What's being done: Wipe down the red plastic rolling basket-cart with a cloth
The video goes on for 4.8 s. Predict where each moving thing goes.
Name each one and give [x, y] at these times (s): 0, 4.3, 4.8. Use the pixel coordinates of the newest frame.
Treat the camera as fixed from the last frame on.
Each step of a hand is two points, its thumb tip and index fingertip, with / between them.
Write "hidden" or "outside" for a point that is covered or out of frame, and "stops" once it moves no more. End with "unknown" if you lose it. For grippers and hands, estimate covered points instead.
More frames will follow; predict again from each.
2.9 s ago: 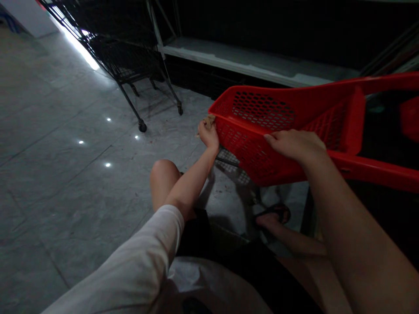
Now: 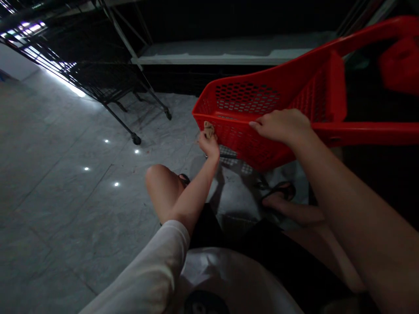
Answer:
red plastic basket-cart: [278, 106] [256, 107] [256, 107]
brown cloth: [208, 130] [216, 126] [216, 128]
left hand: [211, 135]/[210, 135] [214, 124]/[215, 117] [215, 131]/[217, 122]
right hand: [249, 122]/[257, 126] [222, 129]/[226, 126] [223, 129]/[228, 127]

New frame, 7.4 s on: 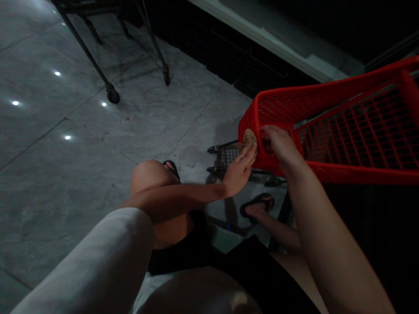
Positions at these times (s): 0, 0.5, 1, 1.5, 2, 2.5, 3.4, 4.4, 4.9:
red plastic basket-cart: [324, 131] [322, 132] [338, 127] [345, 130] [350, 128] [351, 132] [358, 139] [323, 117] [306, 105]
brown cloth: [249, 140] [255, 163] [255, 159] [309, 171] [269, 169] [289, 177] [293, 176] [240, 174] hidden
left hand: [248, 164]/[257, 143] [258, 158]/[257, 153] [252, 149]/[263, 152] [259, 157]/[264, 154] [264, 158]/[266, 156] [268, 175]/[266, 169] [273, 185]/[267, 178] [256, 174]/[254, 169] [259, 171]/[258, 163]
right hand: [262, 124]/[254, 132] [258, 118]/[251, 122] [243, 173]/[260, 149] [295, 178]/[315, 166] [263, 173]/[283, 165] [285, 181]/[292, 168] [289, 178]/[289, 173] [242, 174]/[237, 176] unknown

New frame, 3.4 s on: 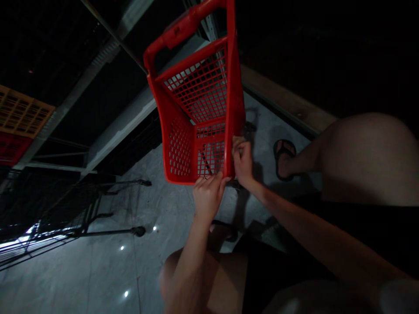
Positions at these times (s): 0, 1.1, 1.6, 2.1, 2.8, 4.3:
red plastic basket-cart: [200, 118] [171, 143] [167, 142] [158, 146] [153, 141] [155, 129]
brown cloth: [236, 146] [221, 185] hidden hidden [194, 171] [216, 125]
left hand: [226, 178]/[224, 174] [208, 188]/[210, 182] [214, 179]/[210, 172] [180, 191]/[178, 184] [191, 182]/[194, 174] [195, 135]/[191, 132]
right hand: [236, 149]/[233, 147] [220, 184]/[223, 187] unknown

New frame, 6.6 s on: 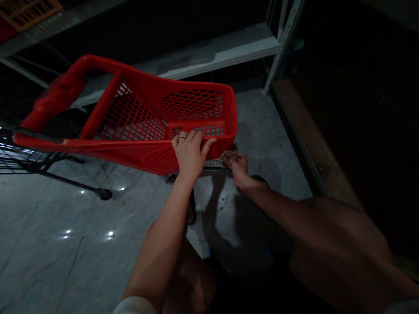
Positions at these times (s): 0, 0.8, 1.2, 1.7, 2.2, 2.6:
red plastic basket-cart: [157, 120] [155, 120] [155, 119] [162, 116] [162, 121] [177, 135]
brown cloth: hidden [250, 133] [228, 129] [202, 131] [216, 140] [224, 168]
left hand: [213, 136]/[206, 139] [201, 143]/[200, 137] [187, 140]/[183, 145] [198, 144]/[195, 131] [208, 156]/[213, 143] [215, 181]/[218, 165]

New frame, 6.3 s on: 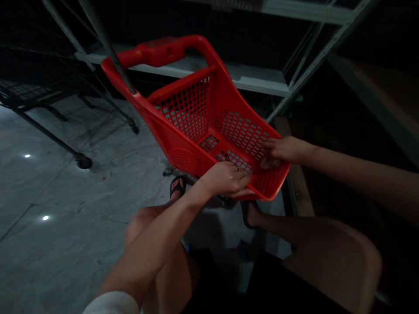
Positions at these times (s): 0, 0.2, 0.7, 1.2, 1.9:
red plastic basket-cart: [208, 133] [208, 134] [214, 142] [226, 138] [228, 140]
brown cloth: [268, 160] [254, 138] [240, 132] [267, 168] hidden
left hand: [254, 192]/[240, 181] [254, 195]/[239, 186] [253, 209]/[239, 196] [249, 205]/[241, 190] [250, 212]/[239, 195]
right hand: [269, 158]/[271, 161] [260, 138]/[258, 143] [242, 139]/[242, 141] [267, 169]/[267, 173] unknown

